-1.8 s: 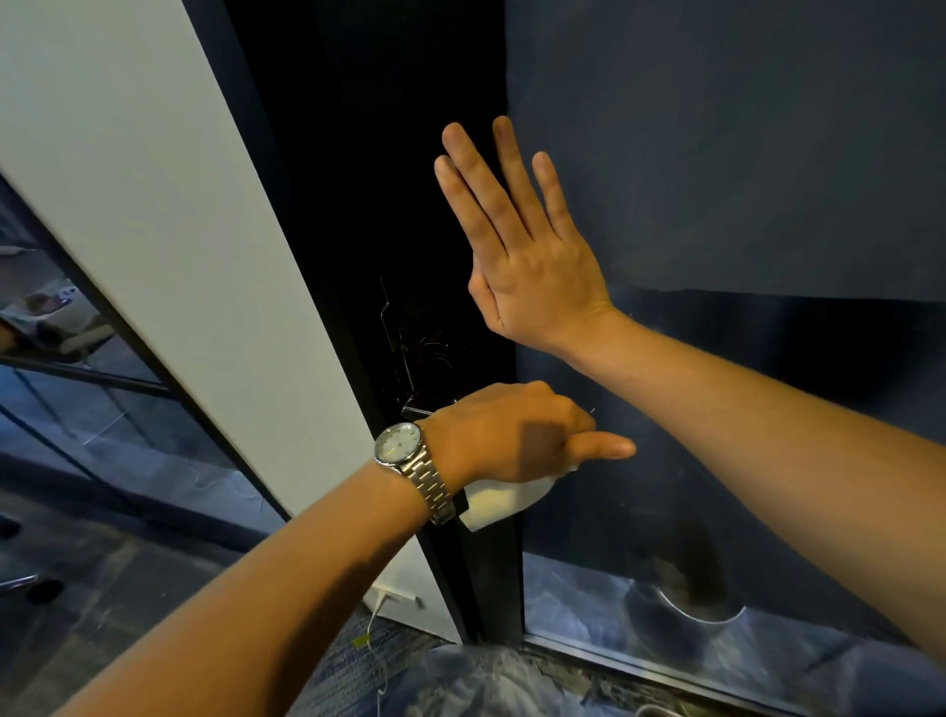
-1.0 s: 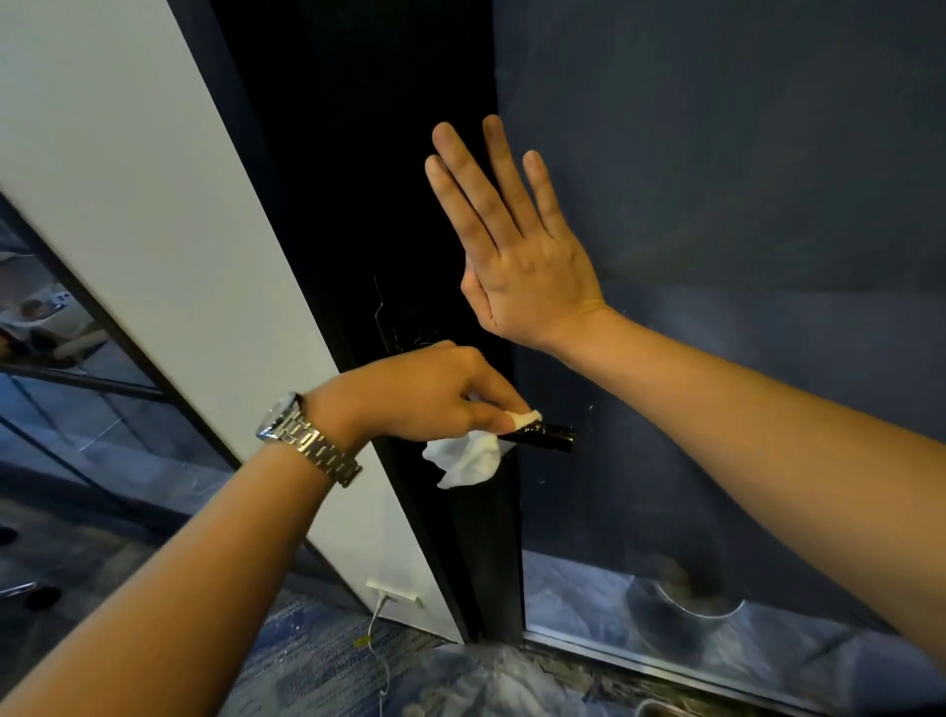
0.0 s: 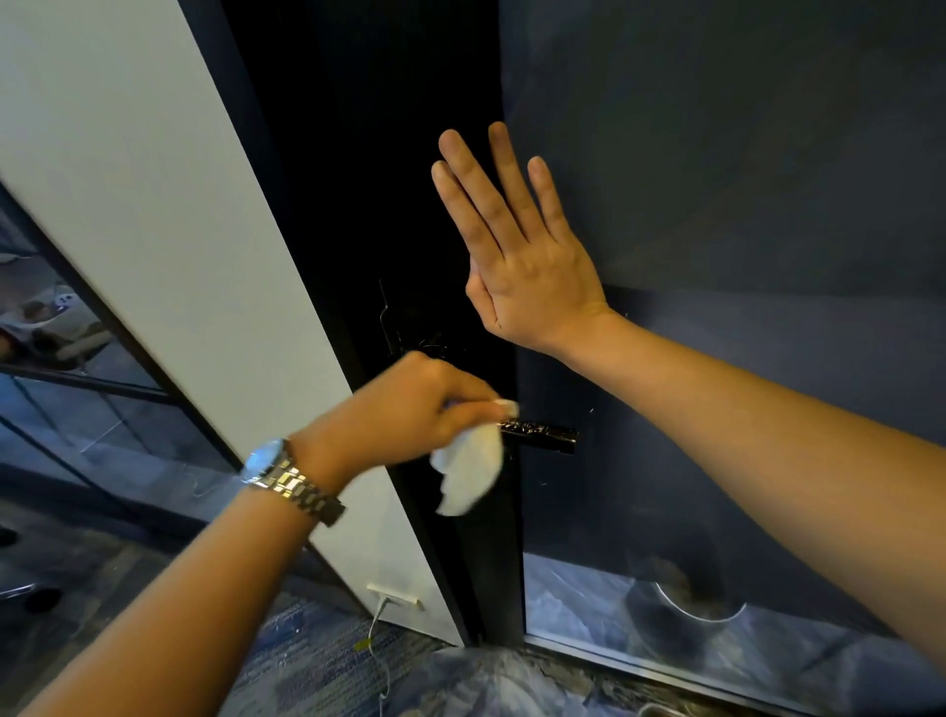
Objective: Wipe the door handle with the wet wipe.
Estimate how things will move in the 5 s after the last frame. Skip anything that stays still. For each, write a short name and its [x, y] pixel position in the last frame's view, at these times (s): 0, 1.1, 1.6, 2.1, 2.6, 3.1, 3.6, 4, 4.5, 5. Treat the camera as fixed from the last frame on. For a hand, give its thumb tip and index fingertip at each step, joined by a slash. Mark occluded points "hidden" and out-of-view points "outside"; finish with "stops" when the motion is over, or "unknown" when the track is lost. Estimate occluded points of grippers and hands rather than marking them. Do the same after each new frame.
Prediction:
white wet wipe: [470, 461] [451, 372] [430, 353] [442, 359] [455, 362] [447, 354] [457, 390] [443, 438] [465, 387] [404, 451]
left hand: [520, 416]/[513, 410] [445, 326]/[437, 323] [405, 333]/[396, 331] [416, 340]/[412, 338] [443, 362]/[430, 369] [444, 369]/[426, 373] [455, 372]/[438, 375] [441, 388]/[428, 388] [446, 378]/[425, 382] [447, 406]/[465, 396]

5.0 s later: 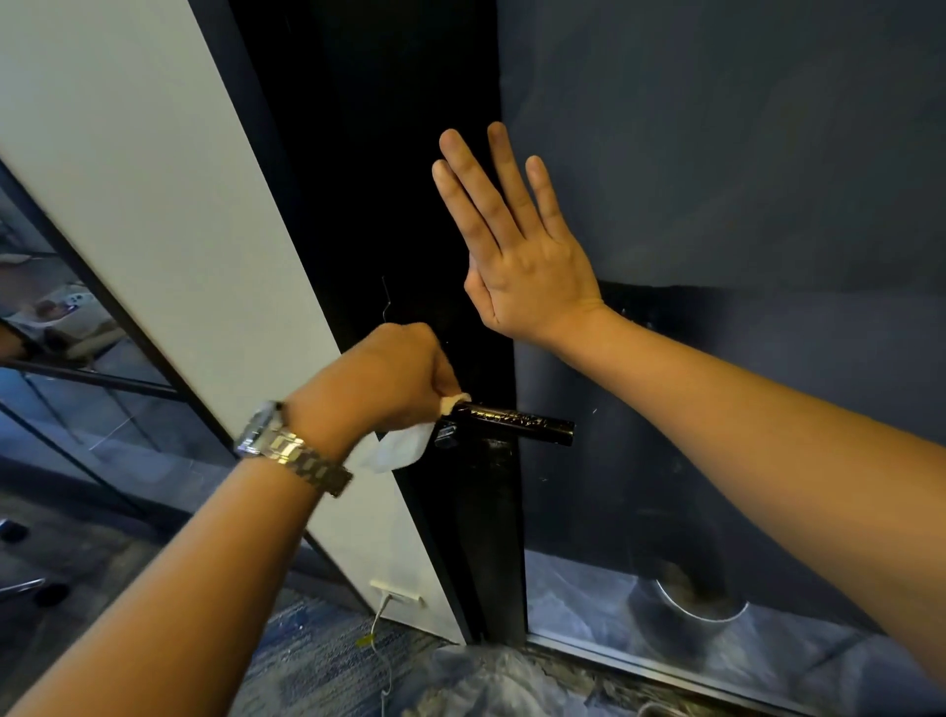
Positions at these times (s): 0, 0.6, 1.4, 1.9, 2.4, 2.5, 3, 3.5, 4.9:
white wet wipe: [406, 444] [453, 447] [470, 487] [509, 502] [544, 442] [476, 450] [447, 371] [422, 377] [421, 390]
left hand: [449, 399]/[466, 391] [494, 420]/[527, 400] [596, 456]/[522, 446] [603, 427]/[563, 447] [543, 426]/[569, 406] [515, 399]/[529, 389] [436, 315]/[439, 312] [401, 341]/[405, 338] [410, 373]/[424, 375]

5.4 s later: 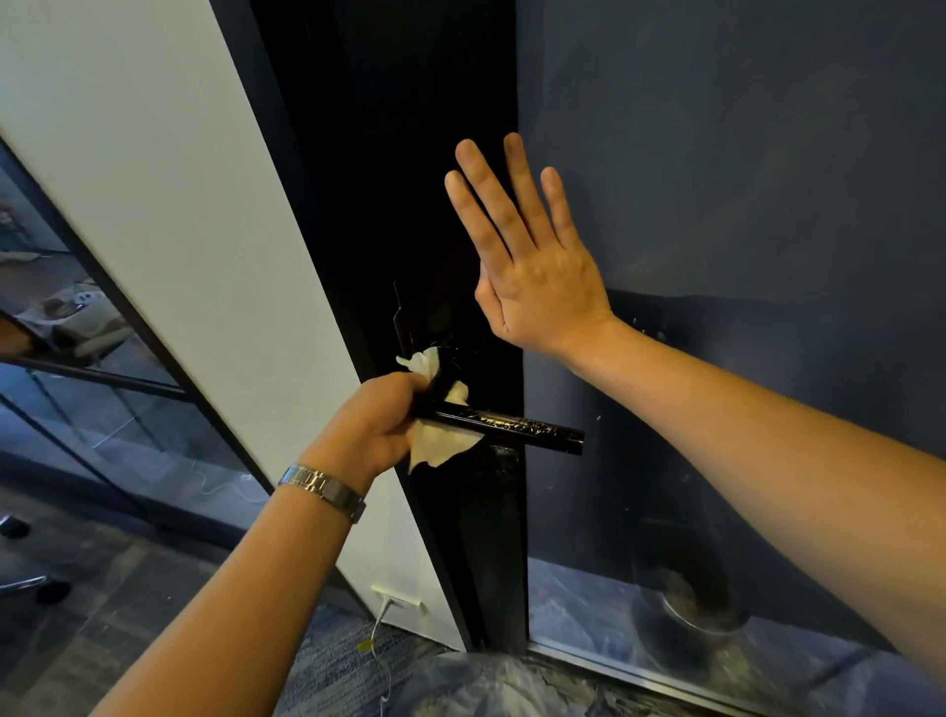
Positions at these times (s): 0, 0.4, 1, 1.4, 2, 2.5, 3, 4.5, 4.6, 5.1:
white wet wipe: [438, 427] [430, 433] [421, 434] [456, 435] [448, 426] [465, 436] [486, 436] [472, 436] stops
left hand: [428, 388]/[442, 377] [417, 393]/[434, 391] [420, 374]/[424, 373] [445, 414]/[445, 409] [472, 446]/[482, 441] [446, 516]/[481, 485] [458, 507]/[468, 496] [473, 440]/[479, 438] [470, 429]/[468, 424] [470, 435]/[473, 426]
right hand: [494, 246]/[463, 163] [501, 261]/[467, 185] [495, 338]/[480, 316] [482, 380]/[524, 443] [488, 373]/[511, 435] [491, 372]/[515, 440] stops

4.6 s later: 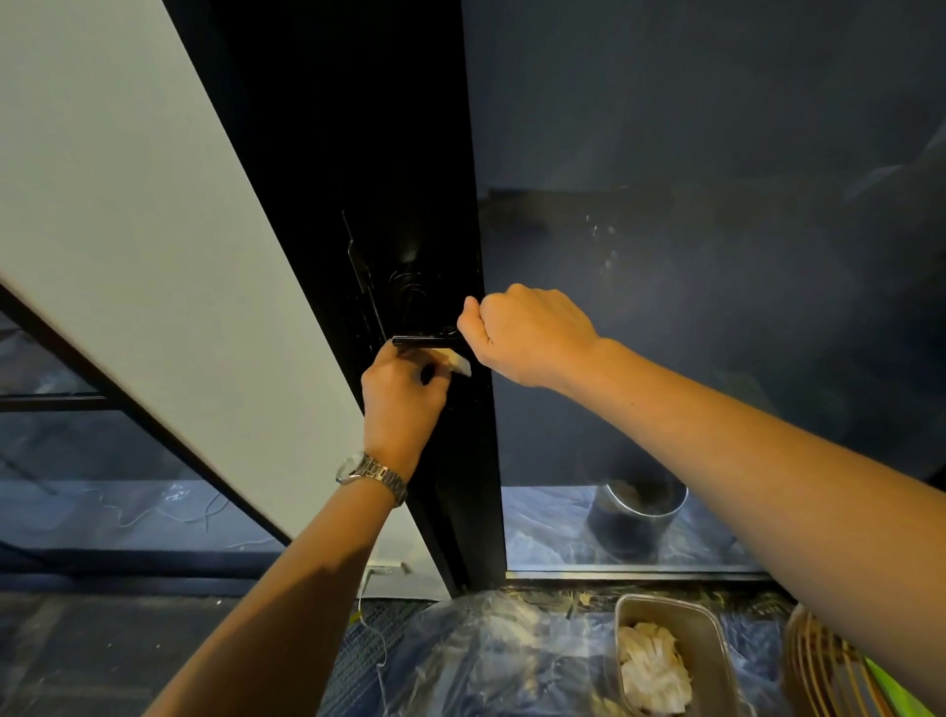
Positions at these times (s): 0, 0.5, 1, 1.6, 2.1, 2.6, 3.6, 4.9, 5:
white wet wipe: [446, 359] [449, 365] [442, 393] [425, 357] [460, 364] [444, 358] [419, 366] [415, 402] [409, 399]
left hand: [443, 358]/[439, 355] [444, 364]/[444, 357] [428, 355]/[416, 358] [418, 356]/[417, 358] [459, 358]/[446, 356] [442, 352]/[427, 349] [469, 378]/[475, 356] [401, 338]/[395, 351] [408, 333]/[397, 343]

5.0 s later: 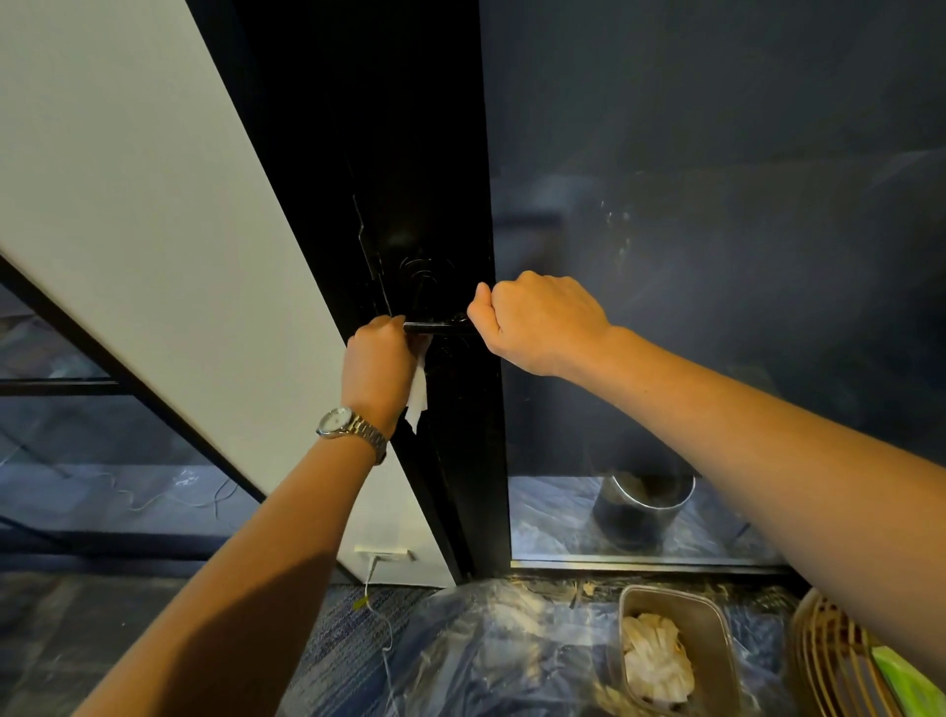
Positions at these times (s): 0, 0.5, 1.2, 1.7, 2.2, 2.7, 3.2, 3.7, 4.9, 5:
white wet wipe: [418, 387] [418, 391] [441, 340] [434, 393] [426, 404] [445, 342] [454, 343] hidden [413, 347] [405, 345]
left hand: [418, 320]/[406, 331] [425, 329]/[413, 327] [432, 355]/[431, 350] [431, 340]/[429, 328] [428, 322]/[421, 317] [463, 344]/[458, 334] [455, 327]/[434, 300] [431, 328]/[422, 319] [468, 368]/[467, 348] [469, 373]/[466, 353]

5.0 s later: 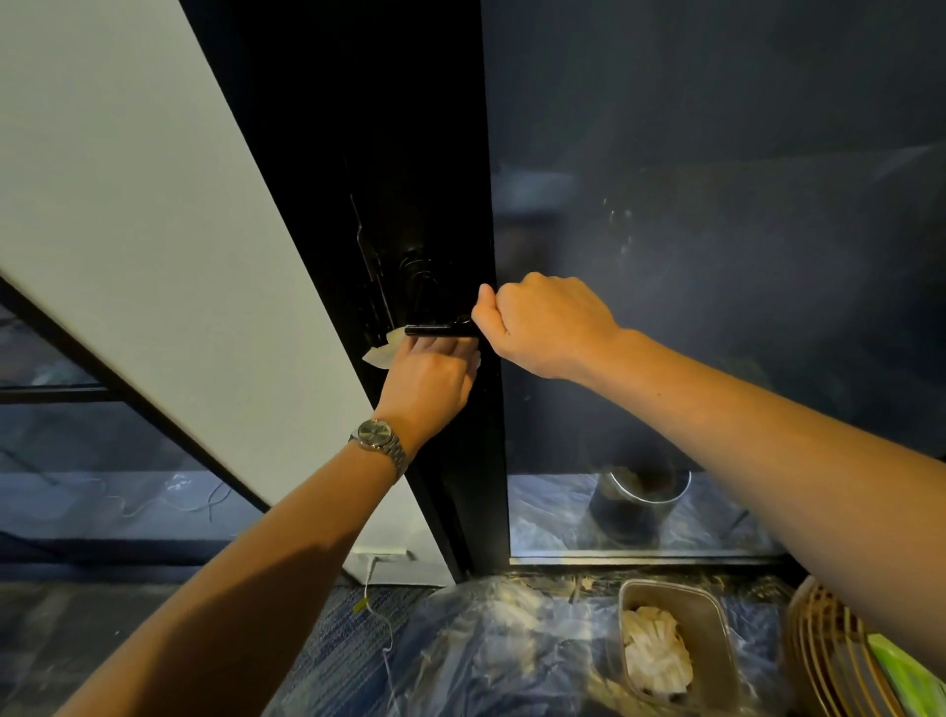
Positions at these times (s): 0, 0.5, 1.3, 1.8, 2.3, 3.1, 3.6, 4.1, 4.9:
white wet wipe: [405, 347] [423, 355] [464, 398] [420, 349] [427, 349] [404, 354] [478, 400] [446, 399] [452, 408]
left hand: [470, 375]/[466, 354] [463, 360]/[449, 328] [425, 380]/[408, 361] [434, 346]/[435, 331] [443, 349]/[447, 333] [445, 406]/[467, 382] [453, 349]/[439, 363] [430, 381]/[430, 371] [446, 342]/[441, 342]

